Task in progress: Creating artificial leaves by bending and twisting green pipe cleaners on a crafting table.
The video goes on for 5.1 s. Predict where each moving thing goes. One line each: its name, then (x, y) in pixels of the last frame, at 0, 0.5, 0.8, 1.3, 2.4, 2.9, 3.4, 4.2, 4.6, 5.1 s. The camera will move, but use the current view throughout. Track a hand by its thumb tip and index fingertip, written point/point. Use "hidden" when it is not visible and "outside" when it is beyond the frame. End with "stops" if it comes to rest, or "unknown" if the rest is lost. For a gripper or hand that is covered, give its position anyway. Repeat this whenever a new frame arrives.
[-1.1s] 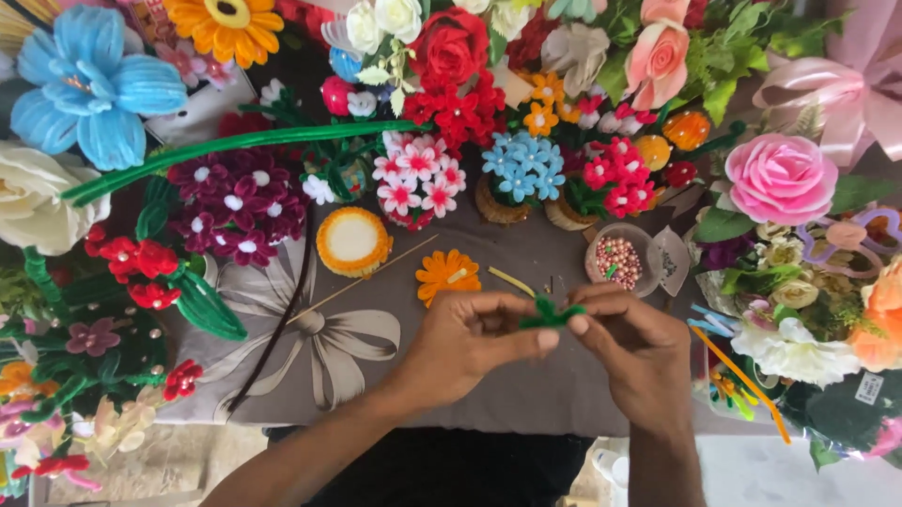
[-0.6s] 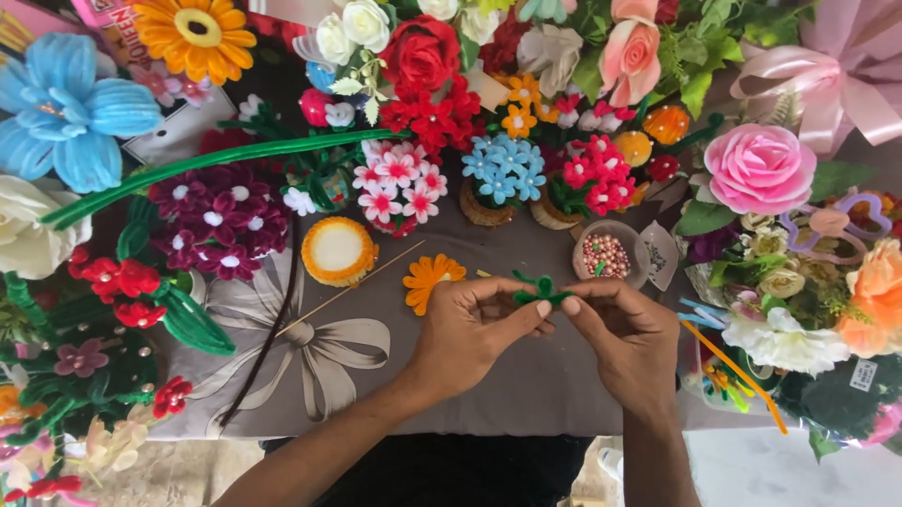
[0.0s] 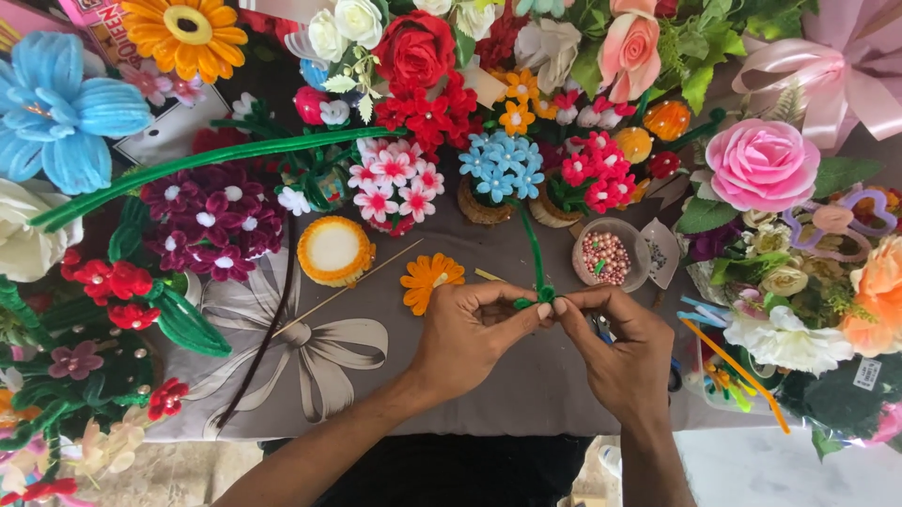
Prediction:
green pipe cleaner leaf sprig: (544, 294) (544, 303) (542, 307) (547, 298) (537, 307) (542, 304) (546, 303) (547, 309) (545, 318) (544, 316)
left hand: (549, 310)/(548, 301) (547, 318)/(548, 317) (544, 325)/(549, 319) (546, 313)/(546, 295) (545, 321)/(546, 316) (543, 310)/(542, 301) (548, 307)/(546, 301) (550, 312)/(550, 307) (546, 321)/(555, 320) (546, 316)/(551, 314)

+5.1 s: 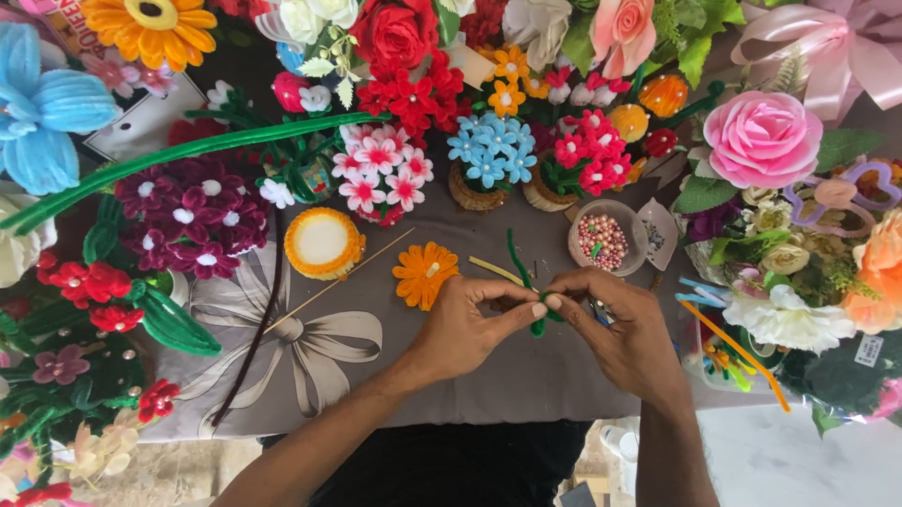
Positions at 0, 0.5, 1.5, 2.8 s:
left hand: (542, 305)/(547, 303) (535, 306)/(540, 299) (515, 297)/(520, 286) (521, 308)/(524, 286)
right hand: (551, 301)/(539, 293) (545, 314)/(535, 299) (553, 317)/(549, 305) (535, 312)/(529, 301)

